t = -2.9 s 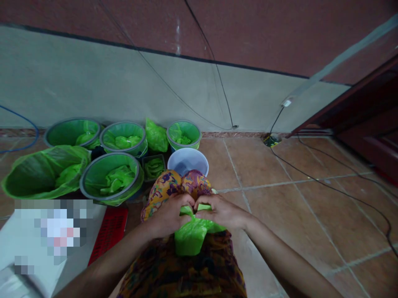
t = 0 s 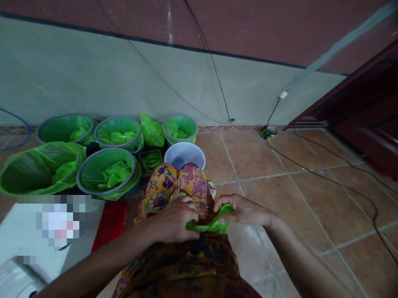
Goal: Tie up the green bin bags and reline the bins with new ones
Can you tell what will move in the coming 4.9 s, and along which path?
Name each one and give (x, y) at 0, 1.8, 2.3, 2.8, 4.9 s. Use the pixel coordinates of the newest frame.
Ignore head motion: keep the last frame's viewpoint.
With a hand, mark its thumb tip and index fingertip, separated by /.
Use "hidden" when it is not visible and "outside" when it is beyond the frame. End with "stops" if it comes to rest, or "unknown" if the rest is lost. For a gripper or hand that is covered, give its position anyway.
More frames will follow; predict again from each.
green bin bag: (219, 220) (210, 193) (209, 194) (203, 189) (183, 135)
bundle of spare green bin bags: (193, 226) outside outside outside hidden
left hand: (199, 239)/(195, 228) outside outside outside (162, 128)/(162, 132)
right hand: (218, 224)/(214, 216) (205, 174)/(206, 174) (200, 175)/(201, 177) (190, 164)/(192, 168) (202, 126)/(203, 134)

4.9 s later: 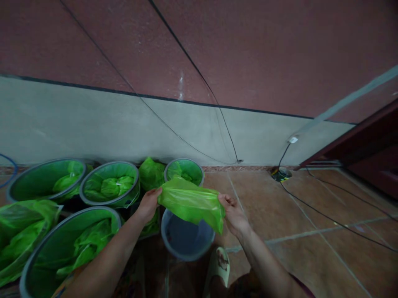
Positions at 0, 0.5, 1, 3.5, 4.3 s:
green bin bag: (192, 203) (202, 210) (202, 212) (201, 231) (209, 253)
left hand: (165, 189)/(165, 192) (177, 207)/(181, 195) (162, 211)/(161, 206) (150, 205)/(155, 198) (182, 215)/(185, 207)
right hand: (219, 196)/(219, 203) (237, 191)/(236, 196) (230, 194)/(231, 197) (268, 239)/(261, 228) (246, 259)/(249, 249)

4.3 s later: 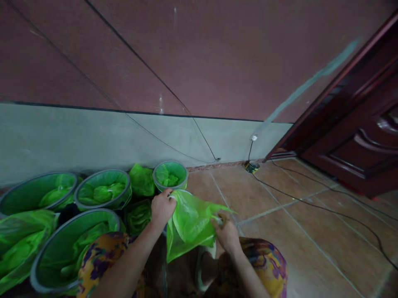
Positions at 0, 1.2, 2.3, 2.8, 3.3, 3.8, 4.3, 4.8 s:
green bin bag: (192, 222) (202, 189) (183, 225) (181, 237) (178, 221) (177, 213) (177, 205) (182, 219)
left hand: (169, 198)/(172, 193) (145, 187)/(145, 181) (150, 233)/(163, 231) (153, 244)/(153, 240) (142, 230)/(131, 221) (134, 224)/(136, 212) (123, 204)/(123, 207) (142, 210)/(147, 220)
right hand: (217, 221)/(221, 217) (267, 190)/(262, 183) (199, 277)/(188, 274) unknown

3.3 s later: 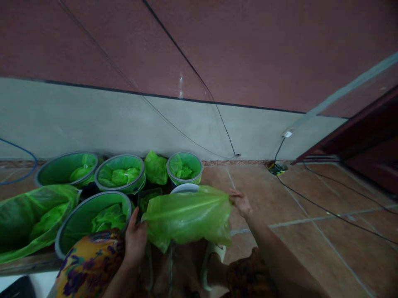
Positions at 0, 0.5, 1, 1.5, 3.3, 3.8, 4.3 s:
green bin bag: (188, 217) (188, 209) (189, 202) (193, 218) (194, 210) (196, 211) (198, 221)
left hand: (150, 221)/(141, 209) (143, 214)/(146, 201) (131, 192)/(131, 195) (151, 202)/(155, 212) (195, 213)/(195, 204) (191, 214)/(190, 203) (174, 201)/(179, 202)
right hand: (228, 197)/(226, 191) (230, 209)/(225, 202) (241, 189)/(235, 189) (235, 188)/(232, 198) (194, 211)/(194, 201) unknown

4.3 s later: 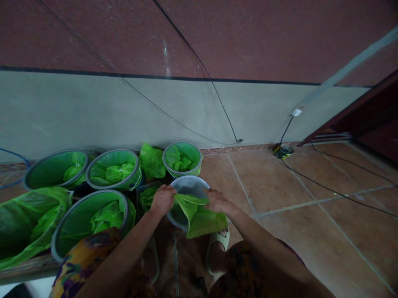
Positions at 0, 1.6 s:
green bin bag: (198, 215) (189, 204)
left hand: (171, 196)/(177, 196) (169, 187)/(167, 178)
right hand: (202, 206)/(199, 193) (206, 189)/(208, 188)

